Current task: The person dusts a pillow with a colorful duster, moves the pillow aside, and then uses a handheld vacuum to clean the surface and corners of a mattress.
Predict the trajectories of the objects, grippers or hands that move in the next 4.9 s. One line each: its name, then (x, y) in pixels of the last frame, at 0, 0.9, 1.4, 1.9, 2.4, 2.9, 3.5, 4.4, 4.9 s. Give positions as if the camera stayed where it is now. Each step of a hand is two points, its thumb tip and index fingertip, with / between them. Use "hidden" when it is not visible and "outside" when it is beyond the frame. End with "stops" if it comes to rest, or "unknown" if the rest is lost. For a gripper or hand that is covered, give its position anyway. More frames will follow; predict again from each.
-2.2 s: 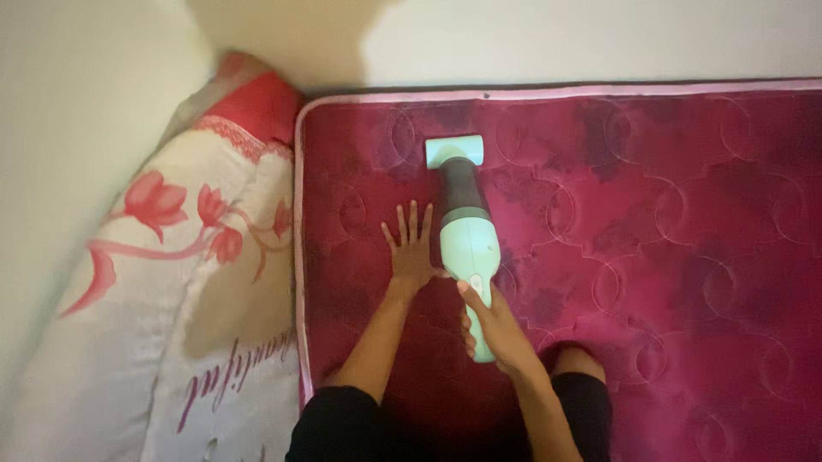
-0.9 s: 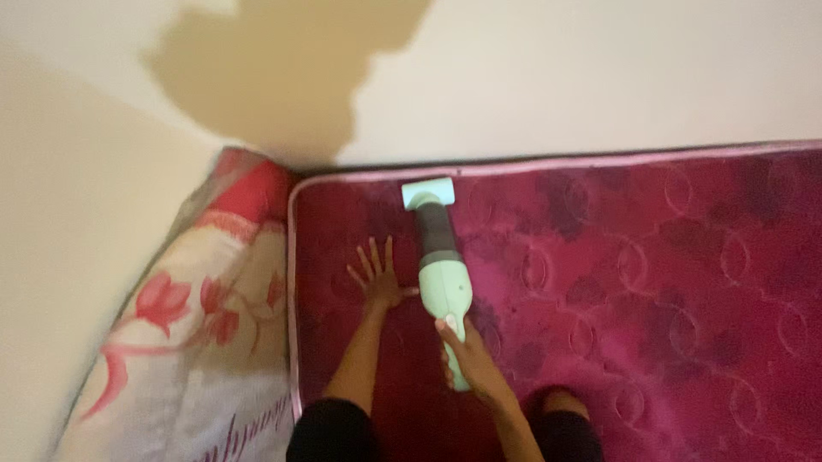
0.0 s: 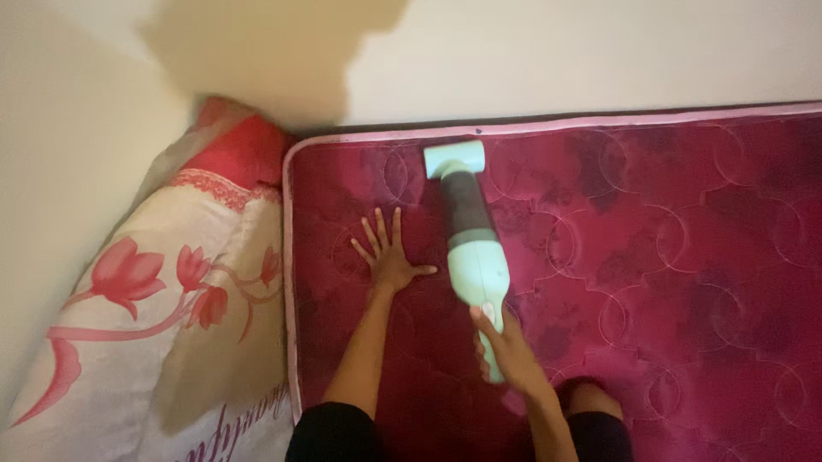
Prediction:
mint green handheld vacuum: (477, 261) (469, 308) (476, 391) outside outside outside (531, 428) (517, 288) (513, 228)
left hand: (439, 274)/(393, 210) (437, 289)/(399, 237) (447, 322)/(413, 281) (436, 356)/(410, 326) (435, 377)/(424, 349) (487, 387)/(460, 346) (477, 326)/(445, 274) (478, 275)/(448, 210) (481, 278)/(449, 213)
right hand: (473, 310)/(475, 317) (465, 358)/(464, 351) (474, 446)/(473, 433) outside outside outside outside (525, 338)/(517, 354) (522, 273)/(508, 284)

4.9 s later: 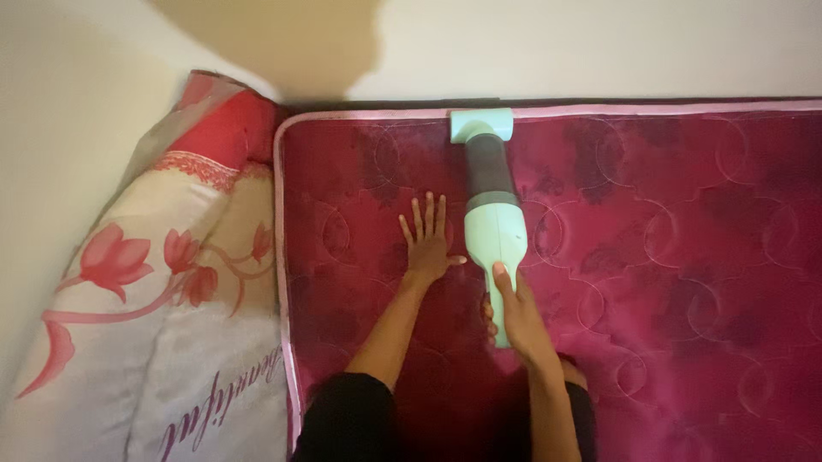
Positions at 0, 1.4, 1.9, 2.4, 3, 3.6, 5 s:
mint green handheld vacuum: (495, 225) (507, 403) (509, 461) outside (574, 447) (504, 438) (404, 375)
left hand: (467, 263)/(439, 199) (457, 348)/(448, 304) (452, 388)/(453, 344) (450, 371)/(452, 334) (445, 349)/(430, 315) (443, 369)/(390, 324) (407, 332)/(339, 304)
right hand: (497, 270)/(486, 277) (513, 450)/(500, 442) outside outside outside outside (421, 420)/(430, 407)

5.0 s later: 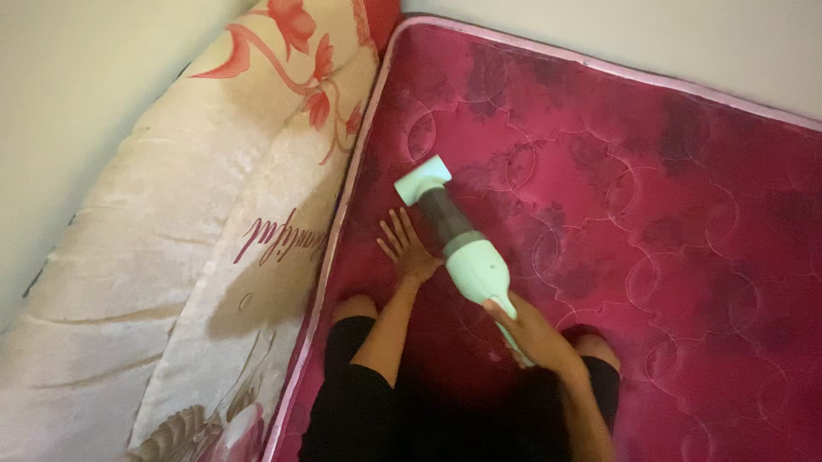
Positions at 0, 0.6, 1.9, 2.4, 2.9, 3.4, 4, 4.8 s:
mint green handheld vacuum: (474, 263) (505, 317) (425, 290) (506, 357) (545, 391) (572, 395) (580, 349) (618, 218)
left hand: (455, 258)/(398, 212) (423, 266)/(362, 217) (404, 263)/(380, 213) (473, 316)/(466, 262) (501, 324)/(505, 284) (497, 325)/(515, 282) (513, 293)/(526, 248) (562, 178)/(578, 119)
right hand: (488, 302)/(487, 305) (531, 359)/(533, 365) (428, 332)/(432, 335) (506, 403)/(496, 403) (546, 442)/(534, 452) (567, 443)/(555, 443) (577, 395)/(565, 403) (613, 261)/(600, 277)

